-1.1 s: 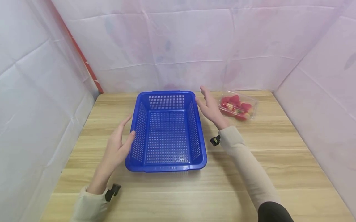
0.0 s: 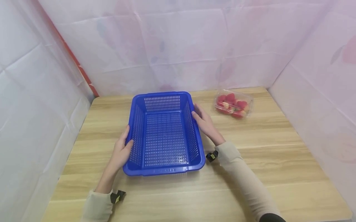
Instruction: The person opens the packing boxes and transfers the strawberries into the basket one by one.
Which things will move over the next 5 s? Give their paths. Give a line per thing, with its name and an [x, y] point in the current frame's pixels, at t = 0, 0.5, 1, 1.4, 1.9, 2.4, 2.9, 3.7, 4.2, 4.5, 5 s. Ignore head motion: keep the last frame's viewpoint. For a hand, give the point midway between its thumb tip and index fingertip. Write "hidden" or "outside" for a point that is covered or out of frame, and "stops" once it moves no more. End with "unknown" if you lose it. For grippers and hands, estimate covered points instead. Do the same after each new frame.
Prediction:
clear plastic strawberry box: [234, 104] [234, 104] [234, 104] [234, 105] [234, 105] [234, 110] [234, 117] [234, 126] stops
red strawberry: [230, 97] [230, 97] [230, 97] [230, 98] [229, 99] [229, 104] [228, 110] [227, 119] stops
left hand: [134, 133] [133, 133] [133, 133] [133, 133] [133, 133] [133, 133] [133, 133] [132, 133] [134, 131] [159, 138] [211, 165]
right hand: [200, 107] [228, 109] [237, 112] [237, 111] [238, 113] [242, 119] [246, 127] [246, 139] [248, 142] [246, 146] [242, 142]

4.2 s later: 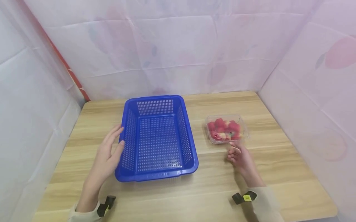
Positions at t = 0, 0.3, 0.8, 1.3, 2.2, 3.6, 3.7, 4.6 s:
left hand: [127, 135] [152, 142] [204, 167] [238, 178] [220, 150] [220, 142] stops
right hand: [239, 144] [238, 148] [234, 144] [223, 145] [220, 145] stops

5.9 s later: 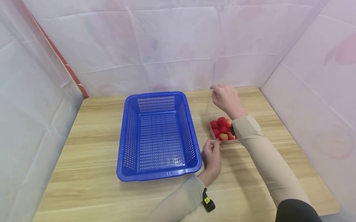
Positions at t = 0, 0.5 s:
right hand: [219, 90] [212, 89]

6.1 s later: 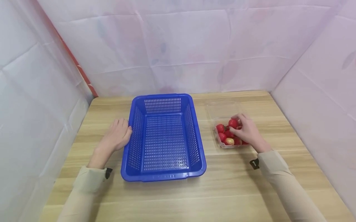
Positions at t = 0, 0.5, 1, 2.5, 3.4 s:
red strawberry: [233, 123] [234, 121] [234, 121] [206, 104] [185, 101]
right hand: [239, 124] [241, 122] [241, 122] [211, 105] [189, 102]

